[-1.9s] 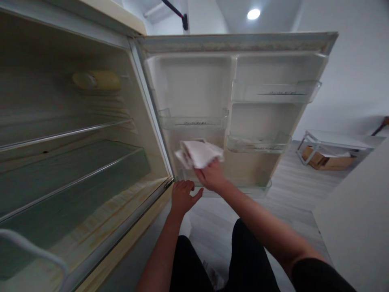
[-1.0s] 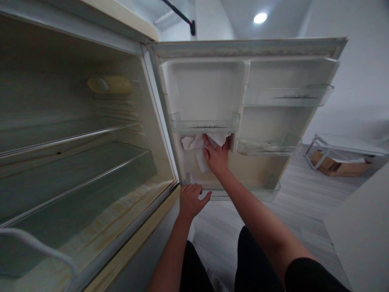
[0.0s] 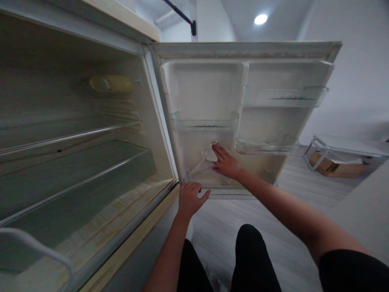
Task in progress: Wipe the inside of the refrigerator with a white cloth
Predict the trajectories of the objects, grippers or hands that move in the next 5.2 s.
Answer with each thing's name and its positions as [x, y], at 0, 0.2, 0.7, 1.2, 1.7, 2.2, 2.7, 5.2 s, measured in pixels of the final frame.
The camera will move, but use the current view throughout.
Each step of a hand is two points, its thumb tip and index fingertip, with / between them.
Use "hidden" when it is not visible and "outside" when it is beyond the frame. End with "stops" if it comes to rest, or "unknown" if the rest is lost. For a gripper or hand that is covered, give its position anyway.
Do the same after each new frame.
white cloth: [205, 161] [226, 165] [244, 163] [197, 166] [214, 168] [239, 172] [197, 175] [228, 183]
left hand: [208, 191]/[200, 195] [208, 190]/[200, 195] [210, 189]/[202, 194] [209, 189]/[202, 194] [208, 191]/[200, 195] [209, 190]/[201, 194] [211, 188]/[203, 192] [201, 195]/[195, 185]
right hand: [214, 169]/[211, 160] [236, 169]/[233, 163] [254, 165]/[252, 155] [208, 172]/[197, 161] [226, 176]/[213, 167] [246, 171]/[234, 174] [205, 177]/[198, 175] [223, 184]/[228, 189]

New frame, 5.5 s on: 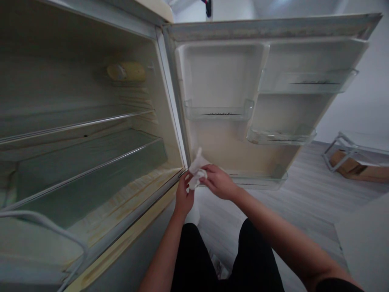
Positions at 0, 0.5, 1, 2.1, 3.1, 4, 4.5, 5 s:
white cloth: [196, 171] [201, 176] [219, 182] [239, 179] [262, 174] [220, 177] [232, 184] [257, 185]
large refrigerator door: [255, 109] [255, 109] [250, 110] [247, 109] [244, 108] [239, 106] [243, 105] [246, 106]
left hand: [194, 182]/[190, 172] [195, 176]/[196, 170] [219, 177]/[213, 171] [224, 176]/[213, 180] [223, 177]/[212, 180] [226, 175]/[215, 177] [222, 177]/[211, 180] [221, 178]/[210, 181]
right hand: [201, 179]/[200, 177] [201, 180]/[202, 177] [226, 183]/[225, 176] [238, 182]/[241, 173] [254, 173]/[257, 172] [228, 176]/[213, 172] [246, 177]/[237, 174] [269, 180]/[262, 174]

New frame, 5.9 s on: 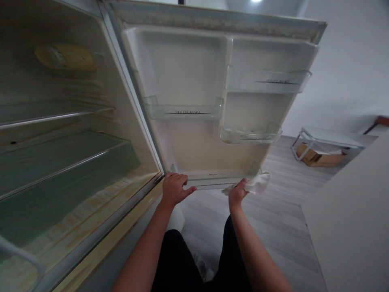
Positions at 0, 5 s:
white cloth: [252, 184] outside
large refrigerator door: [218, 104] outside
left hand: [196, 185]/[185, 188] outside
right hand: [239, 180]/[237, 179] outside

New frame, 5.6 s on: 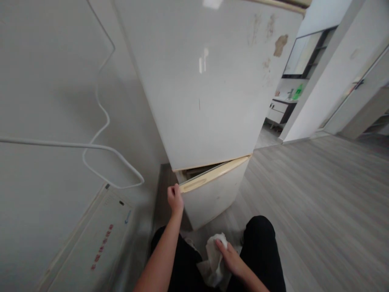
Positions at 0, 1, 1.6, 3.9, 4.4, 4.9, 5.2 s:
white cloth: [215, 255] [302, 237] [358, 246] [233, 192] [226, 187] [216, 184] [218, 185]
small freezer door: [214, 195] [261, 218] [285, 208] [287, 199] stops
left hand: [177, 184]/[178, 189] outside/[273, 289] [208, 181]/[209, 182] [225, 187]/[221, 189] [224, 196]/[221, 184] [203, 179]/[202, 177] [200, 188]/[196, 179]
right hand: [218, 239]/[214, 245] [296, 238]/[294, 233] [347, 217]/[350, 227] unknown

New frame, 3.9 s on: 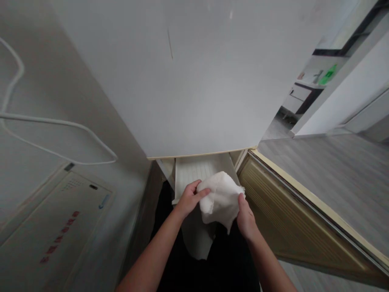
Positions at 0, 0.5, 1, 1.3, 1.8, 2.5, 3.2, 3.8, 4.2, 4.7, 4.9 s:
white cloth: [220, 199] [213, 191] [204, 181] [209, 180] [200, 184] [192, 176] [199, 180] [208, 178] [212, 179] [189, 176] [204, 175]
left hand: [210, 190]/[206, 191] [207, 202]/[207, 185] [189, 172]/[189, 169] [186, 182]/[182, 171] [186, 187]/[184, 174] [182, 185]/[185, 172] [180, 184]/[178, 171] [179, 184]/[181, 174] [179, 183]/[183, 176] stops

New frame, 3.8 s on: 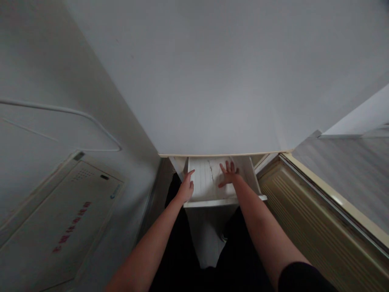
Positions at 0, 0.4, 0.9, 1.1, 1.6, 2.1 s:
white cloth: [222, 177] [227, 178] [202, 173] [218, 174] [226, 179] [210, 177]
right hand: [219, 188]/[221, 164] [223, 194]/[226, 166] [197, 198]/[194, 177] [217, 194]/[216, 170] [225, 184]/[219, 176] [199, 199]/[193, 178]

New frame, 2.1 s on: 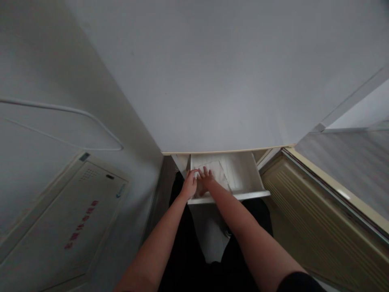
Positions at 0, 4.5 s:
white cloth: [213, 175] [246, 166]
left hand: [194, 180]/[199, 171] [199, 184]/[196, 180]
right hand: [202, 196]/[196, 177] [245, 176]/[244, 173]

